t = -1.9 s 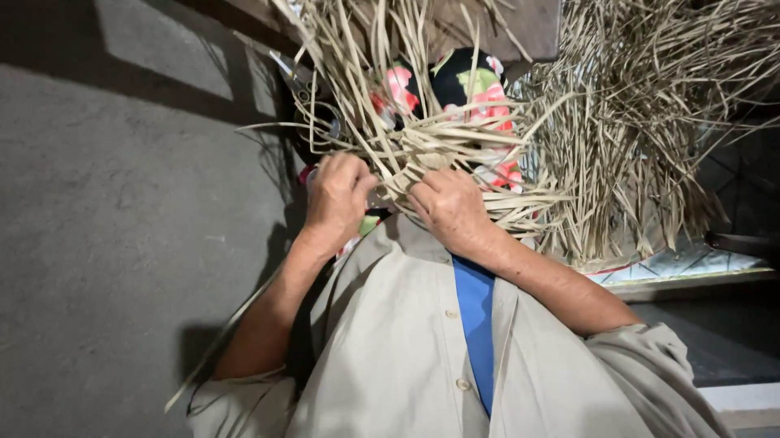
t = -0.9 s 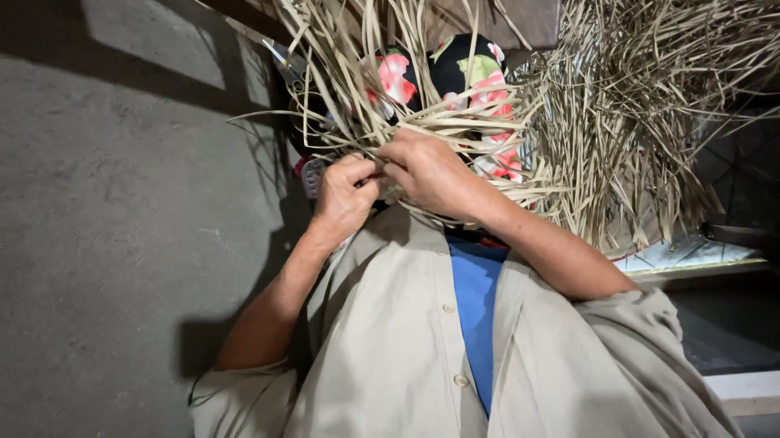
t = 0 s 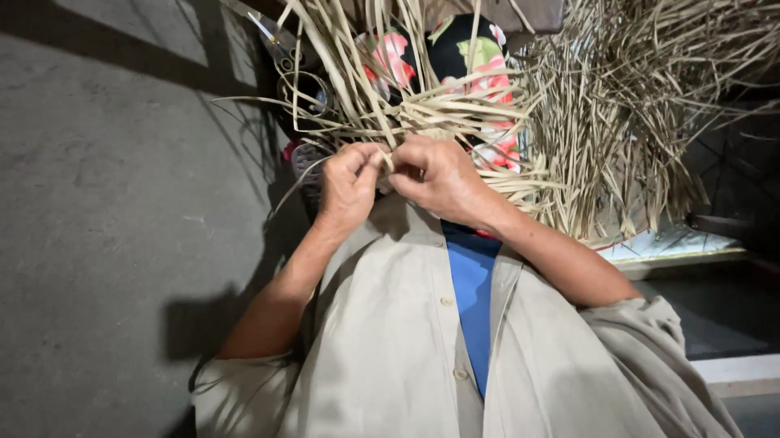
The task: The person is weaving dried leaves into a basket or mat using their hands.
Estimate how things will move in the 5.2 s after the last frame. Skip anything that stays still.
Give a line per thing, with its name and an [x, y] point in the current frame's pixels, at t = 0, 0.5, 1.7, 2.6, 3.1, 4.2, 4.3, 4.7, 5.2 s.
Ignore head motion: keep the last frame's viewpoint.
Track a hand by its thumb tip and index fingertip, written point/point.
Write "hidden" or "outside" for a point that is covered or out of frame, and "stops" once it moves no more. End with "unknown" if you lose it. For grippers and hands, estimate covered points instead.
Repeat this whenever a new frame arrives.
left hand: [382, 156]/[388, 158] [393, 162]/[393, 162] [387, 163]/[389, 164] [399, 147]/[394, 154] [403, 152]/[394, 157] [334, 73]/[317, 72] [367, 120]/[361, 132] [404, 139]/[393, 141] [394, 142]/[385, 133]
right hand: [394, 177]/[393, 172] [405, 176]/[413, 175] [401, 148]/[418, 151] [422, 175]/[425, 176] [435, 137]/[429, 127] [429, 185]/[434, 193] [424, 188]/[431, 193] [412, 156]/[406, 137] [398, 141]/[391, 124]

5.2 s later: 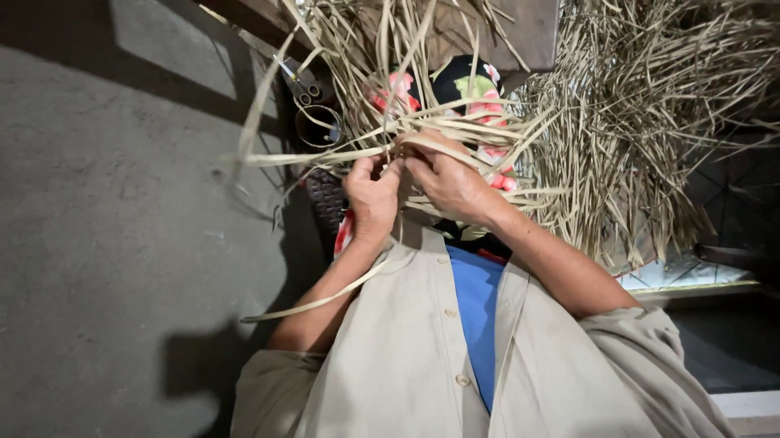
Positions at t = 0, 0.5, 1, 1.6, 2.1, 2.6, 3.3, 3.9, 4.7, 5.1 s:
left hand: [399, 162]/[391, 154] [400, 165]/[395, 158] [394, 151]/[395, 156] [378, 144]/[378, 171] [398, 171]/[375, 162] [386, 178]/[388, 177] [389, 171]/[387, 175] [392, 170]/[397, 174] [401, 178]/[396, 177] [398, 175]/[396, 171]
right hand: [402, 159]/[396, 144] [401, 161]/[396, 153] [398, 168]/[402, 162] [419, 177]/[422, 165] [414, 187]/[422, 188] [399, 176]/[397, 170] [385, 164]/[388, 156] [399, 204]/[405, 194] [411, 164]/[408, 165] [401, 160]/[397, 157]

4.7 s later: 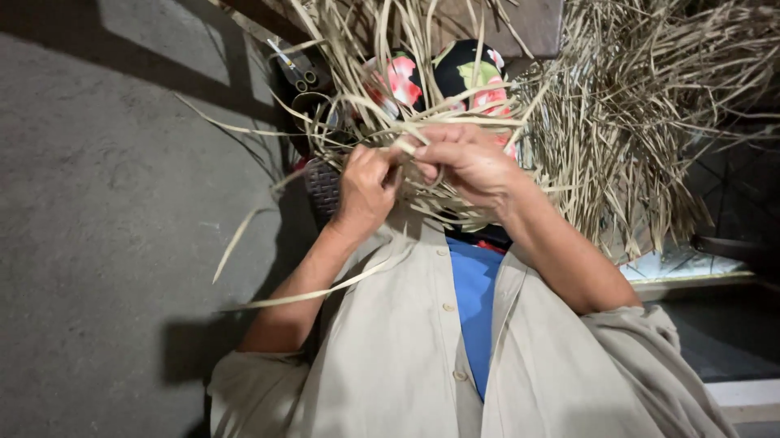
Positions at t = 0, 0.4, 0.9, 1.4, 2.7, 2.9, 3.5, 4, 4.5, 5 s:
partly woven dried-leaf basket: [419, 161] [420, 162] [423, 159] [424, 155] [434, 149] [430, 152] [430, 149] [426, 153] stops
left hand: [401, 168]/[396, 167] [398, 166]/[396, 161] [404, 158]/[402, 161] [402, 158]/[399, 162] [412, 150]/[412, 132] [384, 125]/[397, 114] [407, 151]/[394, 161] [406, 151]/[399, 150] stops
right hand: [413, 154]/[410, 155] [401, 150]/[398, 147] [417, 184]/[421, 177] [415, 170]/[417, 163] [402, 206]/[431, 184] [426, 205]/[431, 202] [414, 192]/[437, 193] [414, 152]/[408, 140] [407, 143]/[396, 141] [403, 141]/[398, 135]

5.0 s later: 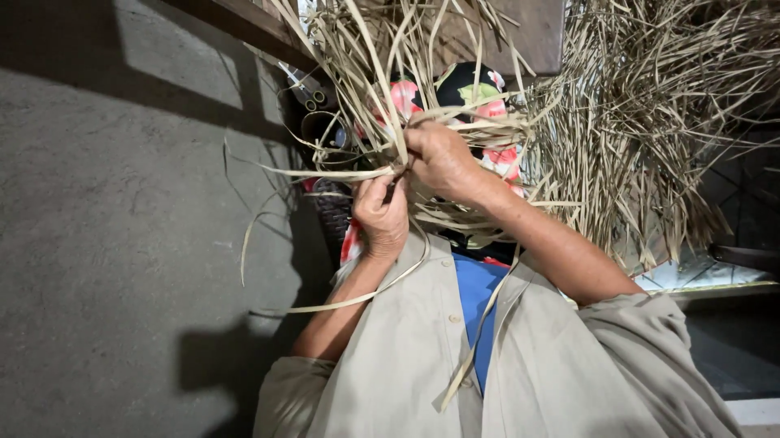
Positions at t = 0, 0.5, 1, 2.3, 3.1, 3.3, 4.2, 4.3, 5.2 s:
left hand: [404, 175]/[399, 172] [394, 175]/[391, 171] [398, 162]/[395, 176] [392, 186]/[395, 189] [401, 179]/[403, 180] [403, 182]/[404, 178] [396, 181]/[402, 183] [398, 178]/[400, 183] [411, 177]/[404, 184]
right hand: [406, 161]/[401, 156] [404, 177]/[405, 169] [353, 276]/[348, 276] [389, 179]/[396, 174] [401, 195]/[408, 191] [423, 186]/[433, 190] [405, 170]/[401, 167] [414, 187]/[408, 178] [433, 236]/[463, 225]

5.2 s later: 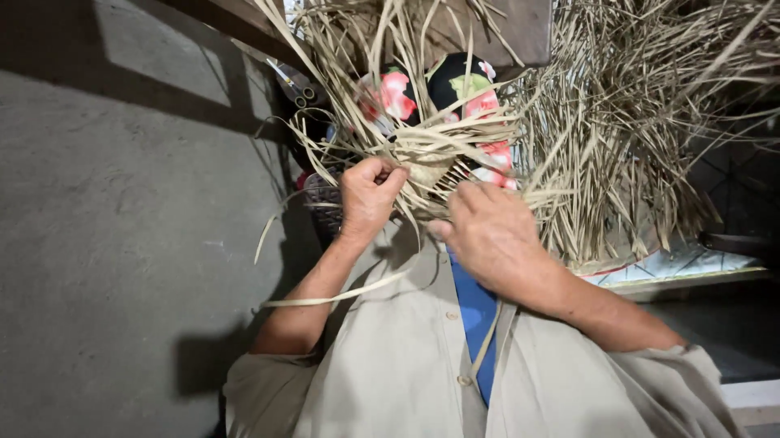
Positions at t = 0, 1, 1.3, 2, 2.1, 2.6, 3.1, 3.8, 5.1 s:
partly woven dried-leaf basket: [424, 168] [414, 173] [414, 177] [412, 173] [412, 175] [413, 172] [415, 174] [407, 178] [413, 173]
left hand: [404, 170]/[397, 177] [356, 135]/[350, 142] [400, 173]/[393, 181] [392, 174]/[384, 177] [392, 174]/[385, 172] [382, 165]/[381, 177] [399, 177]/[382, 171] [383, 178]/[388, 169] [393, 166]/[395, 167]
right hand: [427, 227]/[457, 217] [421, 208]/[423, 201] [423, 221]/[429, 214] [396, 176]/[380, 161] [394, 173]/[385, 163] [363, 267]/[344, 244] [407, 190]/[421, 195] [385, 172]/[383, 165] [410, 190]/[407, 182]

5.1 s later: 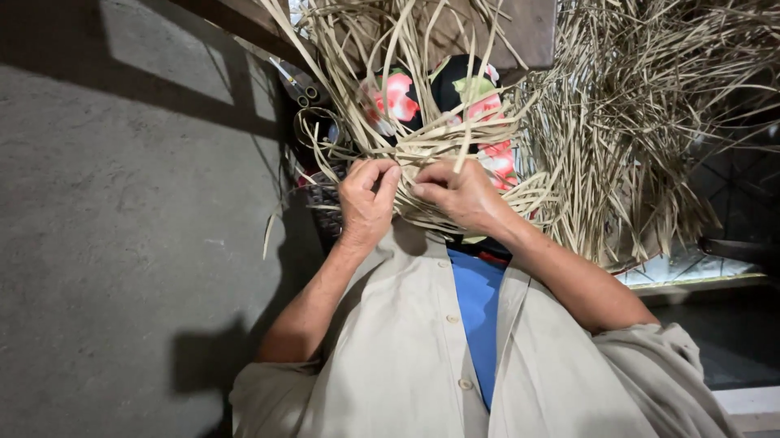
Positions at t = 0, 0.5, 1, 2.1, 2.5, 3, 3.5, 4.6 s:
left hand: [397, 167]/[399, 168] [397, 168]/[392, 177] [390, 156]/[394, 151] [395, 164]/[398, 167] [398, 165]/[397, 167] [388, 171]/[391, 168] [399, 158]/[401, 160] [372, 189]/[368, 162]
right hand: [413, 191]/[410, 183] [446, 165]/[475, 150] [417, 213]/[423, 209] [414, 166]/[422, 163] [390, 226]/[390, 212] [377, 156]/[387, 155] [409, 195]/[414, 187] [403, 164]/[398, 143]

